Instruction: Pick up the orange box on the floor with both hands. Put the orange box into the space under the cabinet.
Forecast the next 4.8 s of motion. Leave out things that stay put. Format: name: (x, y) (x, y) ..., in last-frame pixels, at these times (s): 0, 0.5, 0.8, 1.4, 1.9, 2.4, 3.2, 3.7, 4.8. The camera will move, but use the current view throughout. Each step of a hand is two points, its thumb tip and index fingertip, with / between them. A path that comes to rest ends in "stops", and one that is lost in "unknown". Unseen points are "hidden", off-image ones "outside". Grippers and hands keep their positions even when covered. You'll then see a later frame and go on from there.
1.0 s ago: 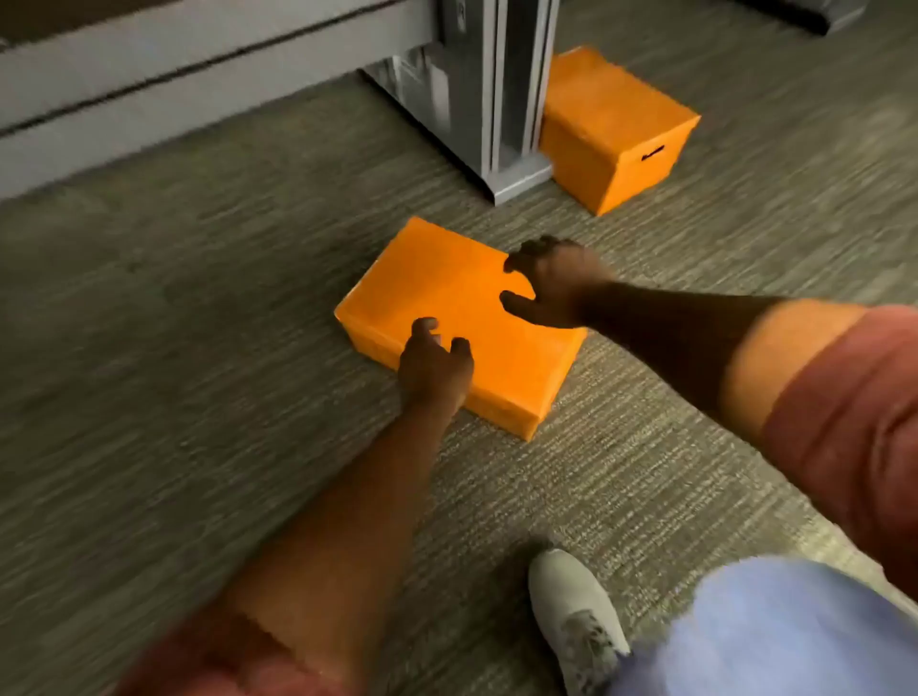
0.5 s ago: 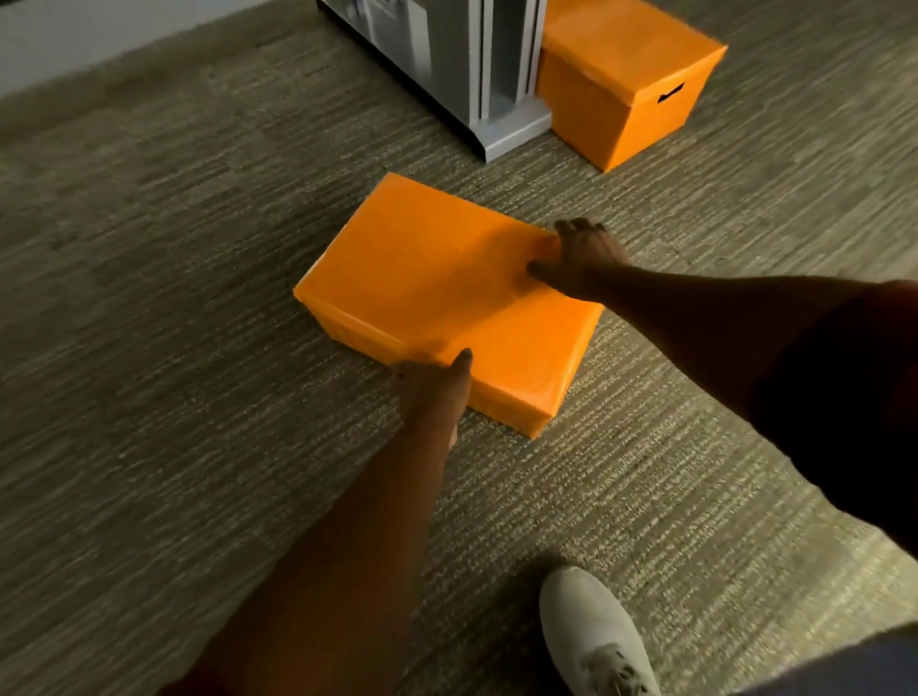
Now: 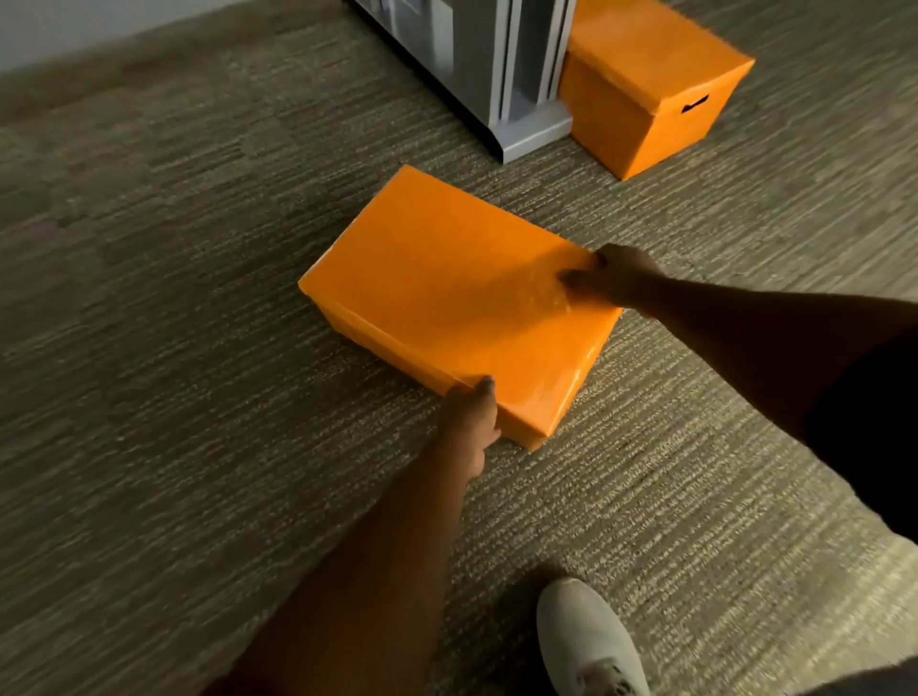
orange lidded box: (462, 303) (428, 335) (350, 364) outside outside outside outside outside outside
left hand: (491, 378)/(479, 392) (372, 399)/(382, 407) (266, 434)/(288, 435) outside outside outside outside outside outside
right hand: (561, 271)/(594, 272) (527, 294)/(550, 313) (467, 320)/(486, 338) (166, 357)/(212, 388) outside outside (43, 497)/(49, 482) (15, 508)/(48, 490) outside

